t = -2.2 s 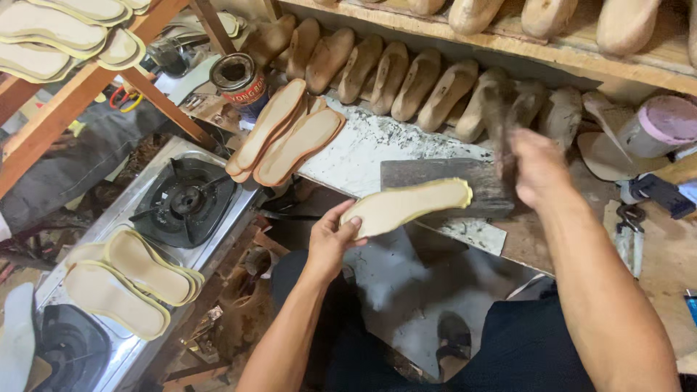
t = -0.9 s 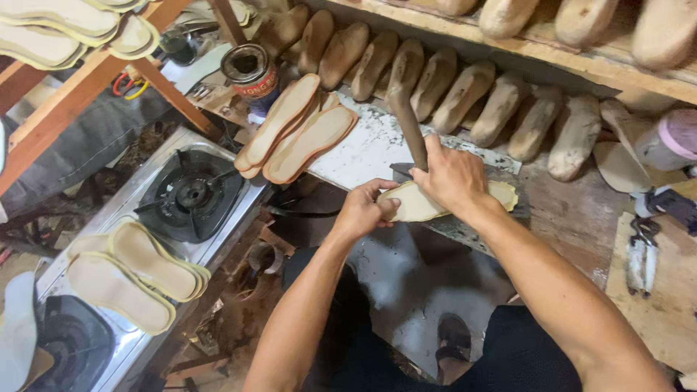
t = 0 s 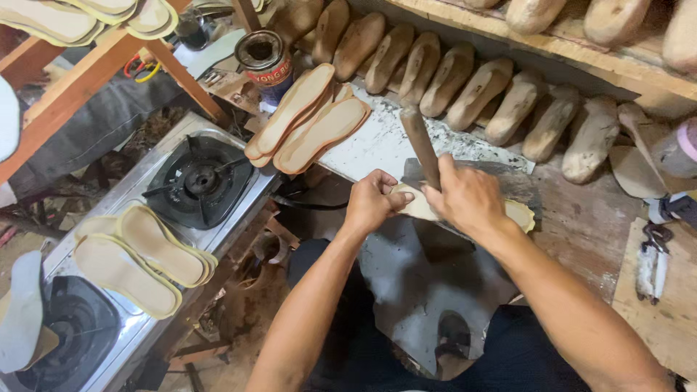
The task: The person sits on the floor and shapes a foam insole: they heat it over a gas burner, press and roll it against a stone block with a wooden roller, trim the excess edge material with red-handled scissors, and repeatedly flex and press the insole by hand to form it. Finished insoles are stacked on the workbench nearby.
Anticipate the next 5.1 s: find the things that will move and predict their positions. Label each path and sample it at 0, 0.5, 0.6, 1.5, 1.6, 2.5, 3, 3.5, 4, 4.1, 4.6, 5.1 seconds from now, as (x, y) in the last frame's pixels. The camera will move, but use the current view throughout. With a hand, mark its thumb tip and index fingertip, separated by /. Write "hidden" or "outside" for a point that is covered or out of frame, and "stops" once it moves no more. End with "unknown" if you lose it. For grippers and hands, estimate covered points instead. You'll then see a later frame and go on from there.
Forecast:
wooden-handled hammer: (424, 155) (401, 102) (402, 99) (347, 63) (340, 62) (287, 74) (304, 52) (317, 32) (314, 19) (311, 24) (313, 18) (305, 42)
beige insole with folded orange edging: (452, 207) (427, 163) (426, 157) (362, 170) (344, 172) (296, 187) (283, 161) (280, 131) (275, 101) (273, 101) (268, 89) (252, 97)
left hand: (410, 195)/(395, 189) (392, 144)/(376, 139) (390, 139)/(377, 135) (339, 114)/(331, 110) (333, 110)/(329, 110) (286, 124)/(276, 120) (296, 104)/(286, 103) (306, 85)/(297, 85) (302, 74)/(295, 74) (301, 73)/(290, 73) (301, 80)/(287, 72) (285, 85)/(267, 79)
right hand: (425, 189)/(446, 167) (404, 138)/(423, 116) (406, 137)/(425, 114) (348, 106)/(366, 83) (341, 107)/(360, 85) (291, 117)/(310, 96) (302, 98)/(322, 78) (310, 75)/(331, 58) (308, 62)/(327, 45) (308, 66)/(328, 49) (307, 60)/(326, 42) (303, 81)/(320, 65)

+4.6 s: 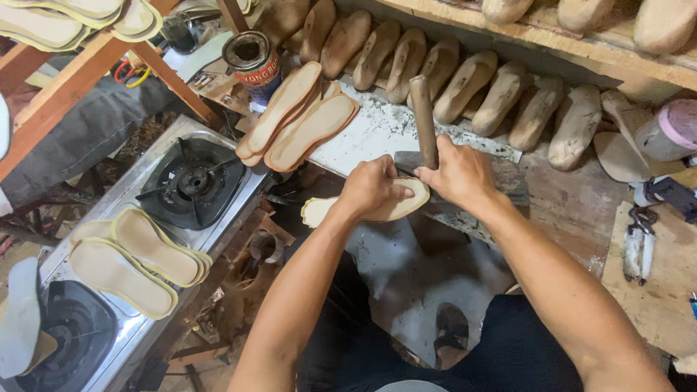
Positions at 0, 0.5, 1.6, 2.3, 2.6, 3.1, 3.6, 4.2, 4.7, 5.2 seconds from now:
wooden-handled hammer: (425, 127) (421, 160) (461, 159) (432, 156) (421, 118) (386, 130) (378, 148) (367, 137) (377, 152) (382, 146)
beige insole with folded orange edging: (368, 205) (353, 219) (389, 242) (370, 223) (376, 186) (358, 186) (354, 194) (359, 191) (356, 202) (370, 198)
left hand: (410, 196)/(388, 183) (397, 207)/(369, 195) (399, 195)/(372, 205) (370, 217)/(364, 195) (370, 184)/(370, 161) (360, 182)/(356, 171) (344, 198)/(341, 177) (353, 188)/(345, 179) (332, 201)/(337, 187) (353, 200)/(342, 192)
right hand: (417, 174)/(440, 153) (420, 205)/(442, 187) (430, 194)/(456, 190) (415, 192)/(442, 187) (408, 159)/(433, 147) (388, 166)/(404, 146) (378, 181)/(393, 154) (371, 172)/(383, 142) (377, 186)/(393, 161) (382, 183)/(401, 166)

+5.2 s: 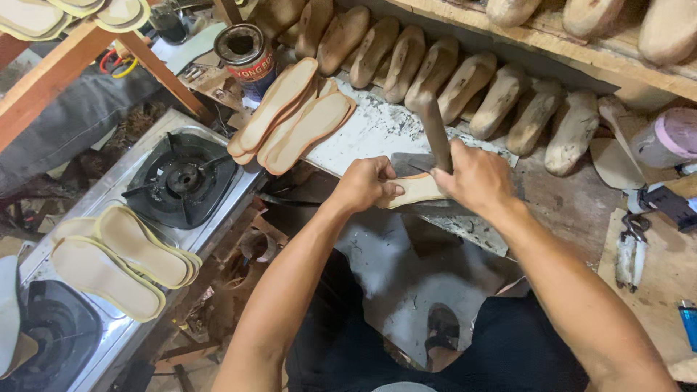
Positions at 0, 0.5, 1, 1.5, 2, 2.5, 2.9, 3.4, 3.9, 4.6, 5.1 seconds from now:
wooden-handled hammer: (436, 136) (443, 133) (431, 128) (429, 127) (424, 125) (427, 124) (432, 116) (430, 115) (422, 117) (440, 136) (443, 121)
beige insole with folded orange edging: (419, 188) (430, 191) (455, 192) (451, 211) (455, 229) (435, 238) (414, 234) (396, 229) (386, 222) (377, 197) (399, 182)
left hand: (402, 191)/(390, 182) (405, 192)/(399, 184) (416, 183)/(405, 177) (418, 180)/(405, 175) (413, 182)/(403, 178) (416, 175)/(407, 173) (417, 172)/(411, 166) (418, 170)/(411, 168) (415, 173)/(408, 167) (410, 185)/(389, 170) (429, 175)/(416, 165)
right hand: (433, 174)/(454, 157) (435, 178)/(461, 165) (424, 172)/(448, 157) (422, 173)/(443, 158) (424, 173)/(442, 157) (427, 171)/(445, 152) (430, 164)/(447, 145) (431, 163)/(446, 145) (427, 162)/(446, 143) (442, 178)/(457, 155) (441, 162)/(460, 141)

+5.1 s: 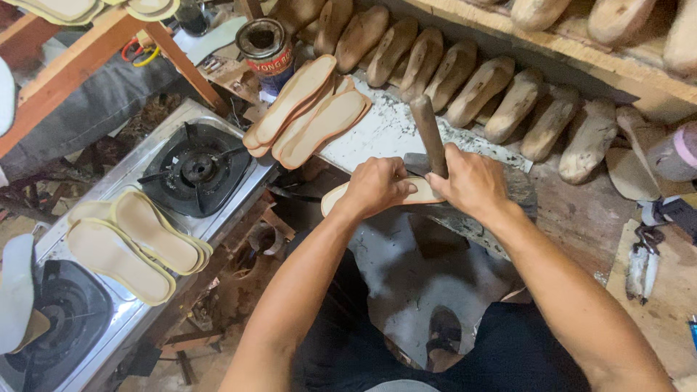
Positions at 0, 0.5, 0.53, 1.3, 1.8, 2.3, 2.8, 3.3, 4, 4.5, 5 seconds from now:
wooden-handled hammer: (431, 139) (456, 129) (454, 128) (448, 151) (444, 143) (444, 138) (465, 135) (473, 137) (489, 130) (477, 149) (475, 162)
beige insole with folded orange edging: (387, 195) (404, 195) (406, 194) (412, 194) (421, 197) (423, 196) (431, 192) (436, 188) (428, 222) (439, 257) (446, 256)
left hand: (415, 190)/(404, 180) (406, 194)/(403, 176) (408, 193)/(405, 175) (400, 194)/(384, 177) (420, 192)/(411, 174) (422, 194)/(402, 176) (430, 190)/(404, 169) (429, 188)/(407, 166) (415, 231)/(409, 202) (439, 233)/(434, 206) (437, 227)/(433, 207)
right hand: (428, 178)/(447, 160) (443, 171)/(467, 157) (443, 170)/(466, 156) (445, 191)/(459, 164) (441, 183)/(463, 168) (438, 181)/(459, 165) (453, 181)/(477, 163) (463, 182)/(485, 163) (465, 172)/(497, 162) (457, 191)/(480, 171) (455, 193)/(486, 192)

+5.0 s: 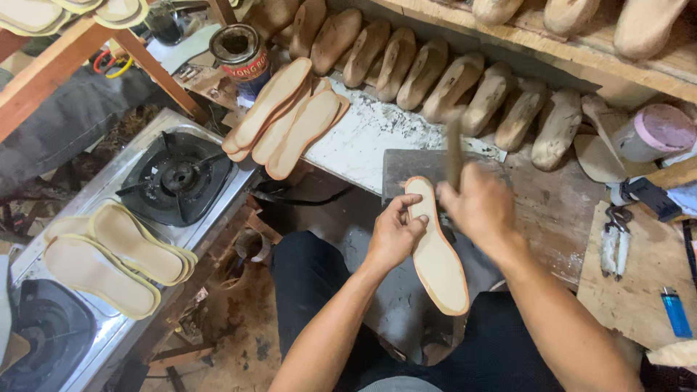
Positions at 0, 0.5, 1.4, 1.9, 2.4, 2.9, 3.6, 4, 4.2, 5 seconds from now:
wooden-handled hammer: (454, 155) (458, 157) (451, 136) (416, 147) (430, 137) (419, 152) (491, 123) (437, 144) (423, 147) (489, 128)
beige insole with folded orange edging: (435, 246) (436, 247) (378, 183) (383, 185) (409, 183) (417, 181) (407, 214) (400, 216) (398, 217) (255, 142)
left hand: (424, 219)/(419, 200) (424, 217)/(415, 204) (366, 180)/(329, 153) (374, 186)/(359, 143) (379, 175)/(369, 164) (380, 181)/(369, 172) (396, 240)/(392, 211) (392, 240)/(388, 210) (389, 243)/(384, 214) (255, 185)/(240, 159)
right hand: (438, 185)/(466, 182) (436, 195)/(460, 186) (423, 173)/(448, 177) (413, 186)/(432, 163) (424, 172)/(442, 162) (413, 190)/(426, 169) (458, 159)/(487, 158) (431, 183)/(450, 171) (423, 190)/(436, 178) (465, 149)/(476, 142)

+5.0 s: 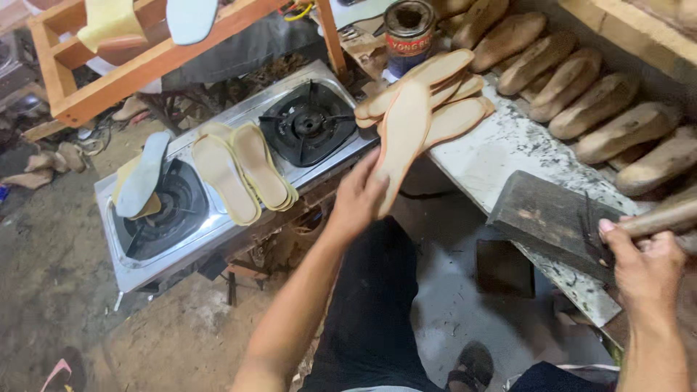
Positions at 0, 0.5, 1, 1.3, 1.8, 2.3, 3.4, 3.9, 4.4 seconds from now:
wooden-handled hammer: (653, 221) outside outside outside (645, 199) (639, 204) (653, 197) stops
beige insole with folded orange edging: (401, 142) (454, 89) stops
beige insole with yellow edging: (261, 166) (261, 166) (261, 166) (261, 166) (261, 166) (261, 166) (231, 120) (396, 217) (512, 311)
beige insole with folded orange edging: (446, 123) (455, 121) (463, 114) (458, 113) stops
left hand: (384, 178)/(380, 150) (424, 147)/(424, 154) (461, 145)/(454, 135) (471, 141)/(466, 116) (350, 196)/(349, 188) (254, 202)/(270, 196) (261, 128)/(274, 125) (431, 278)/(437, 263) (489, 266)/(513, 250)
right hand: (608, 228)/(625, 227) (625, 214)/(643, 211) (626, 216)/(647, 212) (628, 214)/(646, 214) (616, 197)/(617, 208) (603, 192)/(602, 220) (426, 272)/(428, 250) (465, 276)/(467, 254) (526, 326)/(508, 308)

